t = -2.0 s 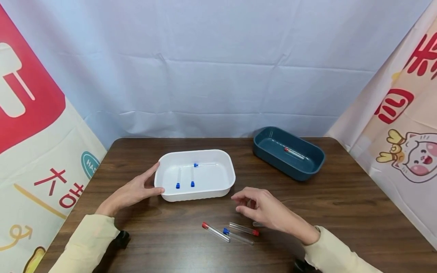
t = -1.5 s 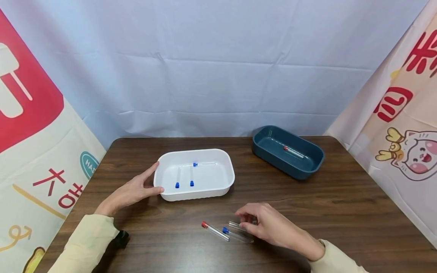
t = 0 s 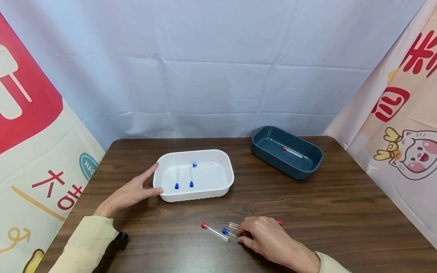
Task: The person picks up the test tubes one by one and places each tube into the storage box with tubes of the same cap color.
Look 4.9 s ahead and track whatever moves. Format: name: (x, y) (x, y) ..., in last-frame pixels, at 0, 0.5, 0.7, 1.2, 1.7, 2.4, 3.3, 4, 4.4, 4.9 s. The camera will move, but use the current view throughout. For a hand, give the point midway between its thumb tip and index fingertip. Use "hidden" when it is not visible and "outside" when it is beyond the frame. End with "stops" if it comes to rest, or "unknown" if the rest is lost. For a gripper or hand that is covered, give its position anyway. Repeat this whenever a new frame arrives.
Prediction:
clear test tube with blue cap: (236, 237) (237, 239) (238, 242) (242, 248) (243, 249) (241, 251) (242, 254) stops
right hand: (243, 239) (245, 244) (245, 245) (244, 245) (244, 244) (242, 247) (240, 259) (240, 259) (240, 259) (244, 264)

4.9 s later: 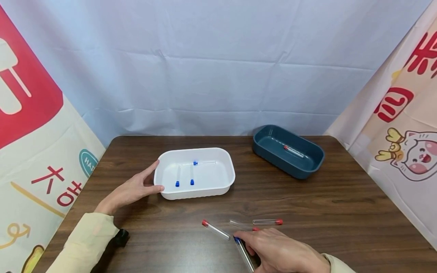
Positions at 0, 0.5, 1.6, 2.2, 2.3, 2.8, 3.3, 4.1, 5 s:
clear test tube with blue cap: (244, 255) (245, 256) (241, 225) (235, 206) (233, 203) (221, 191) (210, 181) (196, 170) (188, 164)
right hand: (245, 263) (246, 263) (244, 228) (237, 209) (235, 206) (223, 194) (212, 183) (200, 171) (192, 164)

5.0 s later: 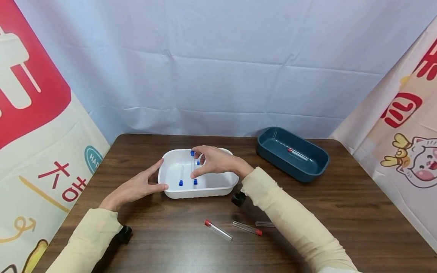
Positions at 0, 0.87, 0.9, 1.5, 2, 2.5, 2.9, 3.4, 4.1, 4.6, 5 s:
clear test tube with blue cap: (193, 164) (190, 167) (190, 167) (188, 169) (192, 175) stops
right hand: (196, 163) (193, 167) (193, 168) (192, 169) (194, 169) (202, 160) (208, 157) (217, 157) (237, 158) (255, 160) (267, 158)

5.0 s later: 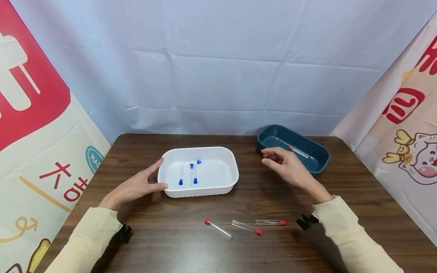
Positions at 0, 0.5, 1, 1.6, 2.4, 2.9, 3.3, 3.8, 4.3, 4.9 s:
dark teal storage box: (294, 152) (294, 152) (294, 152) (294, 152) (294, 152) (293, 153) (291, 153) (286, 157) (283, 162) (282, 164)
right hand: (267, 157) (290, 157) (312, 158) (329, 158) (332, 161) (329, 161) (328, 161) (325, 160) (323, 161) (321, 161)

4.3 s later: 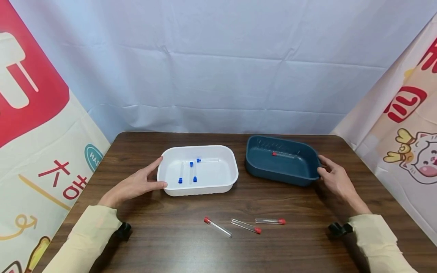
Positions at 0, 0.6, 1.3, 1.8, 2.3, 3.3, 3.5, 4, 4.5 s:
right hand: (323, 160) (321, 160) (319, 160) (316, 168) (316, 167) (314, 171) stops

